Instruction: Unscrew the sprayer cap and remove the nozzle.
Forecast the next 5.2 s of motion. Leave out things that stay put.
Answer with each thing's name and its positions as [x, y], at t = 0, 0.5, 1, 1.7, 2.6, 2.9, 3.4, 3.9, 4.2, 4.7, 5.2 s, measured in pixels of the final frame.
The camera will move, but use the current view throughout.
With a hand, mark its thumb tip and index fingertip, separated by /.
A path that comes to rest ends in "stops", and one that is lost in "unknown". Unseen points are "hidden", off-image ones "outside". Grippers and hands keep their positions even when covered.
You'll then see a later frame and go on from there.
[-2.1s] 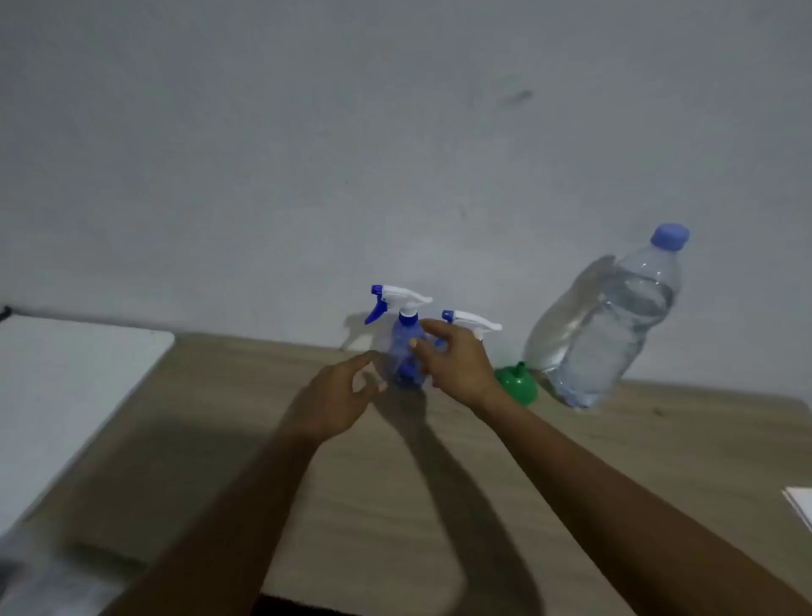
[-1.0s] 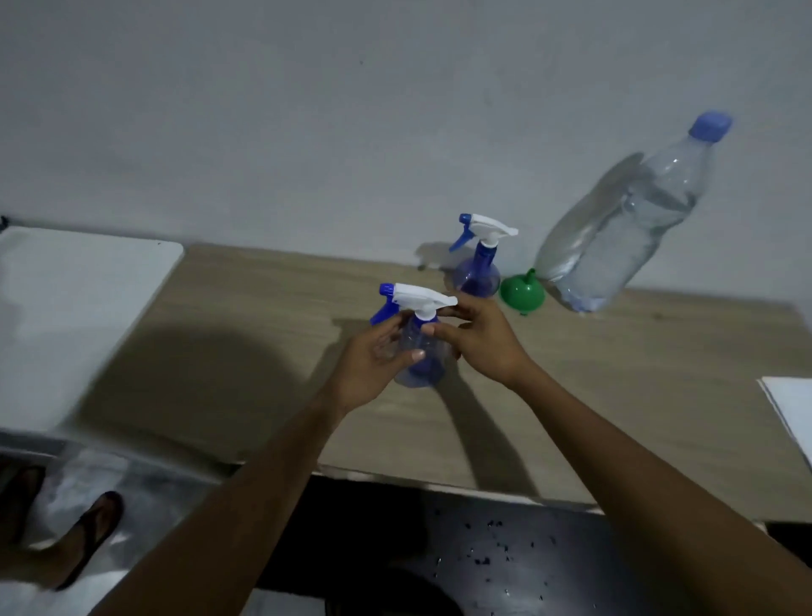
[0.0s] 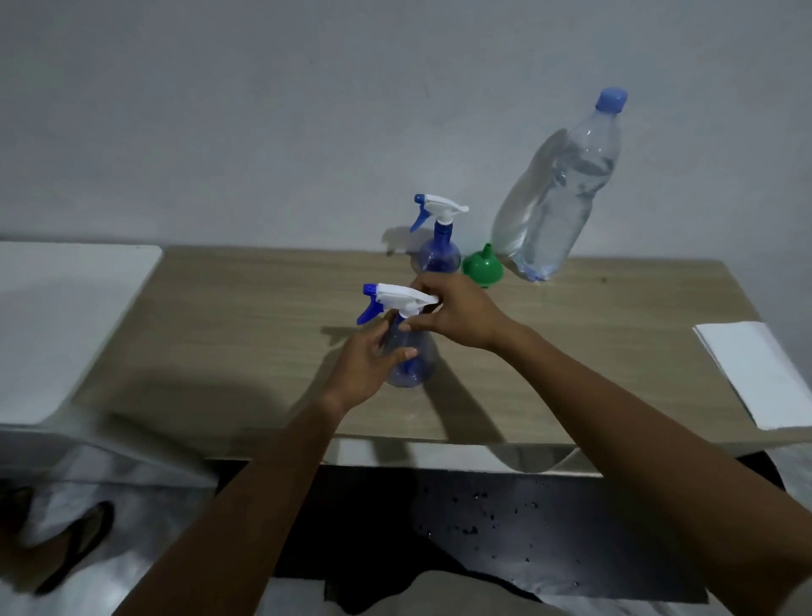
translucent blue spray bottle body: [409, 357] [408, 356] [404, 353] [399, 351] [404, 345] [405, 346] [403, 344] [402, 342] [397, 334] [387, 319] [389, 341]
white and blue trigger spray nozzle: [400, 298] [400, 292] [392, 290] [383, 287] [389, 288] [390, 290] [389, 281] [389, 285] [378, 226] [377, 122] [410, 299]
left hand: [414, 352]/[409, 314] [414, 351]/[408, 315] [408, 349]/[412, 322] [404, 347]/[407, 316] [405, 343]/[405, 313] [407, 344]/[408, 310] [405, 341]/[400, 306] [407, 338]/[401, 304] [398, 335]/[394, 298] [389, 323]/[380, 286] [390, 344]/[390, 301]
right hand: [403, 327]/[412, 306] [405, 321]/[409, 307] [401, 323]/[408, 302] [400, 315]/[402, 297] [405, 312]/[407, 298] [408, 313]/[414, 299] [401, 314]/[416, 299] [404, 307]/[400, 291] [393, 262]/[391, 240] [405, 165]/[413, 136] [428, 308]/[424, 298]

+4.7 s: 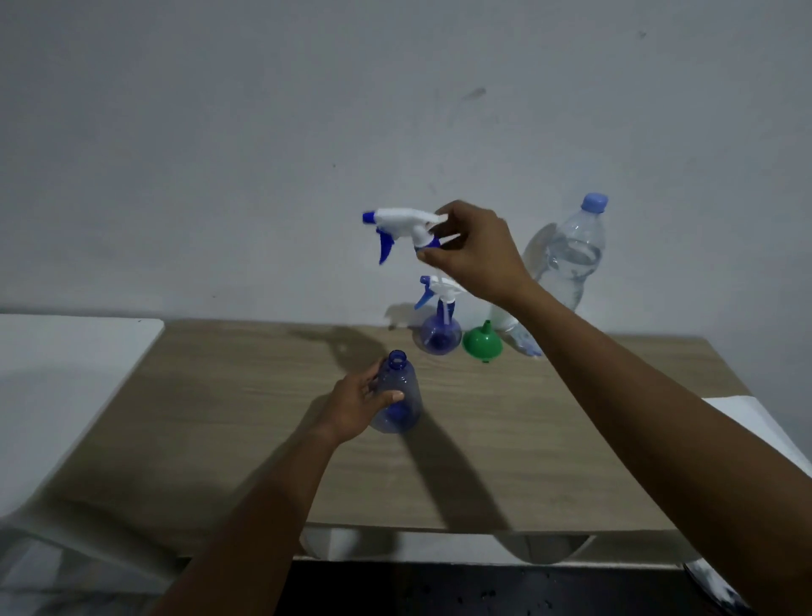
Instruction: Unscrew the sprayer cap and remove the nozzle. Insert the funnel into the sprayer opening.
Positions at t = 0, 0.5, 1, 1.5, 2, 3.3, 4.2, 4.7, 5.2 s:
translucent blue spray bottle body: [396, 396] [400, 420] [401, 423] [402, 424] [447, 424] [446, 423] [445, 428] [444, 428] [456, 431]
white and blue trigger spray nozzle: [403, 224] [419, 377] [416, 388] [409, 383] [406, 394] stops
green plastic funnel: [482, 342] [482, 342] [482, 342] [482, 342] [482, 342] [481, 373] [457, 365] [455, 369] [456, 371]
left hand: [398, 401]/[388, 362] [401, 423]/[401, 379] [400, 431]/[402, 386] [401, 430]/[402, 385] [449, 436]/[446, 390] [449, 430]/[440, 387] [449, 427]/[442, 393] [452, 428]/[444, 398] [473, 472]/[446, 481]
right hand: [421, 256]/[429, 232] [434, 384]/[430, 373] [426, 400]/[424, 388] [421, 399]/[420, 377] [478, 369]/[486, 348] [471, 401]/[473, 396] [459, 399]/[452, 380] [459, 403]/[451, 383] [504, 384]/[502, 363]

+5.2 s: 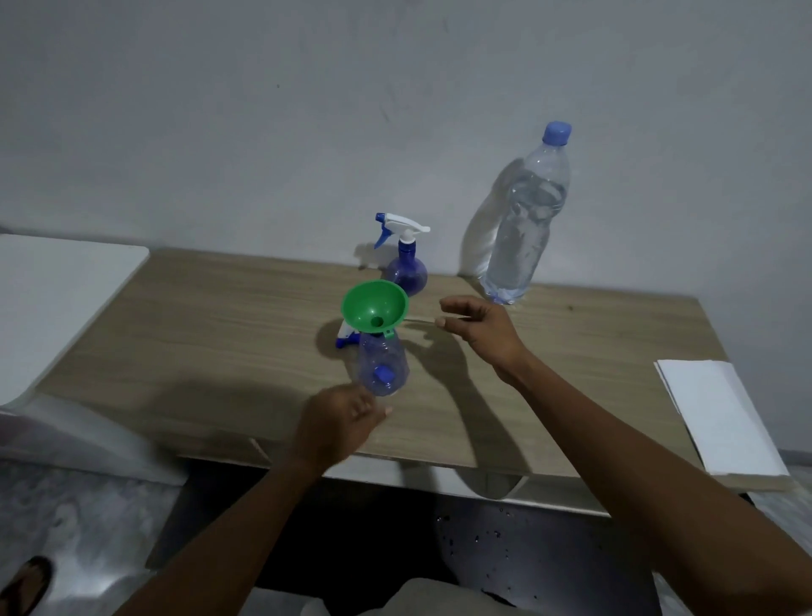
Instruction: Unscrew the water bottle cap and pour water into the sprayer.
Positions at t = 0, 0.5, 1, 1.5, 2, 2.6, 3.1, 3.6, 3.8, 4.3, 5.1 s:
large clear plastic water bottle: [527, 222] [527, 222] [532, 231] [524, 313] [508, 326] stops
light blue bottle cap: [557, 133] [557, 133] [561, 151] [558, 221] [556, 234] [554, 234] [553, 235] [557, 234] [559, 234] [557, 232] [580, 300]
left hand: [391, 404]/[370, 411] [535, 263]/[516, 238] [529, 239]/[516, 214] [554, 332]/[526, 292] [538, 354]/[521, 302] [539, 321]/[508, 262] [535, 323]/[509, 263] [537, 326]/[507, 263] [534, 323]/[509, 268] [533, 322]/[516, 271] [536, 327]/[506, 267]
right hand: [438, 326]/[441, 306] [549, 211]/[568, 200] [528, 214]/[560, 184] [531, 307]/[543, 250] [540, 247]/[545, 225] [545, 241]/[529, 226] [546, 235]/[532, 225] [545, 238]/[531, 229] [536, 242]/[543, 221] [536, 243]/[540, 217] [561, 304]/[566, 296]

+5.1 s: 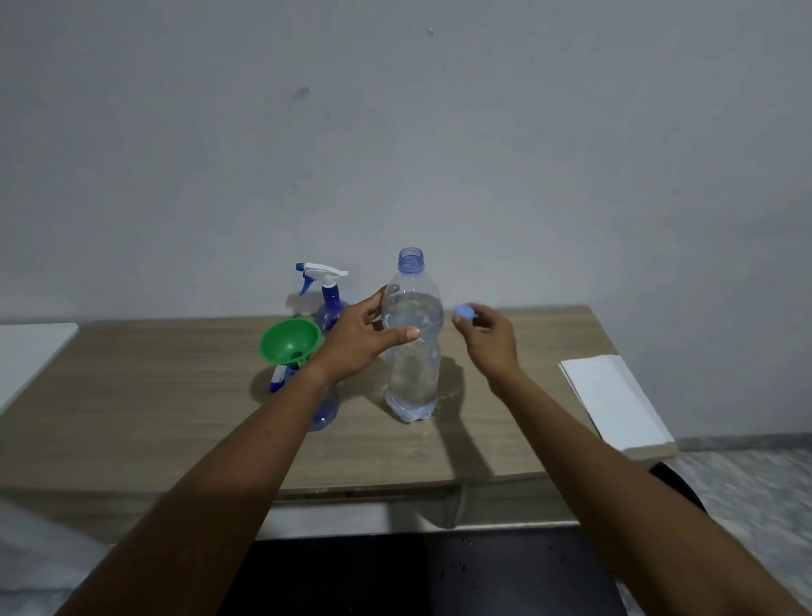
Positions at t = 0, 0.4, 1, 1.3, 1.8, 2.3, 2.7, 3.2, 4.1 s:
translucent blue spray bottle body: [322, 409] [322, 409] [322, 409] [322, 409] [295, 400] [281, 403] [275, 406] stops
large clear plastic water bottle: [412, 342] [412, 338] [412, 338] [412, 341] [386, 342] [381, 374] [391, 399] [399, 399] [408, 391]
light blue bottle cap: [464, 312] [448, 414] stops
left hand: [420, 336]/[398, 292] [415, 334]/[396, 290] [416, 337]/[396, 289] [385, 346]/[366, 312] [308, 403]/[279, 377] [302, 396]/[295, 370] [295, 398]/[294, 375] stops
right hand: [453, 319]/[459, 312] [443, 422]/[451, 409] [416, 397]/[451, 353] [388, 354]/[422, 309] [367, 346]/[392, 305] [354, 372]/[347, 318] [363, 394]/[342, 352] [365, 397]/[353, 372] [359, 390]/[370, 371]

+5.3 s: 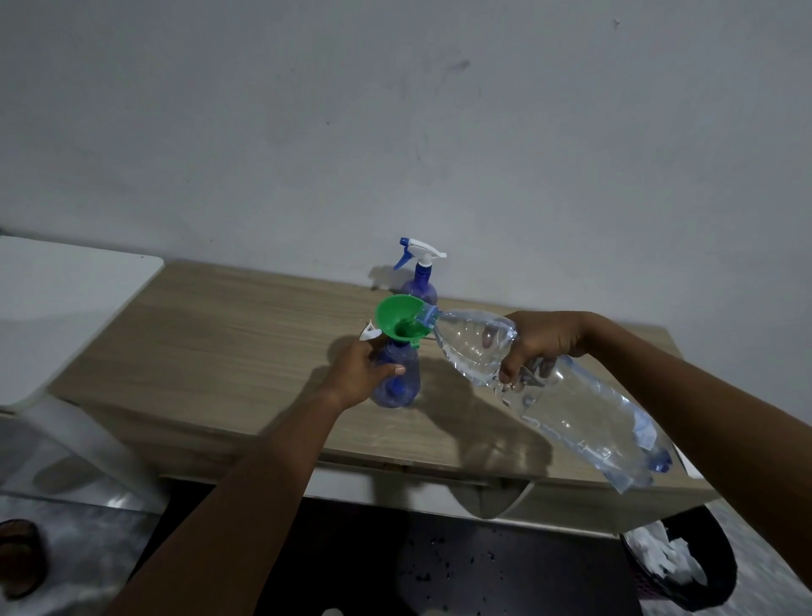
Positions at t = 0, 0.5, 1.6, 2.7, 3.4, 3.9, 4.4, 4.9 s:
large clear plastic water bottle: [543, 387] [546, 387] [549, 386] [554, 383] stops

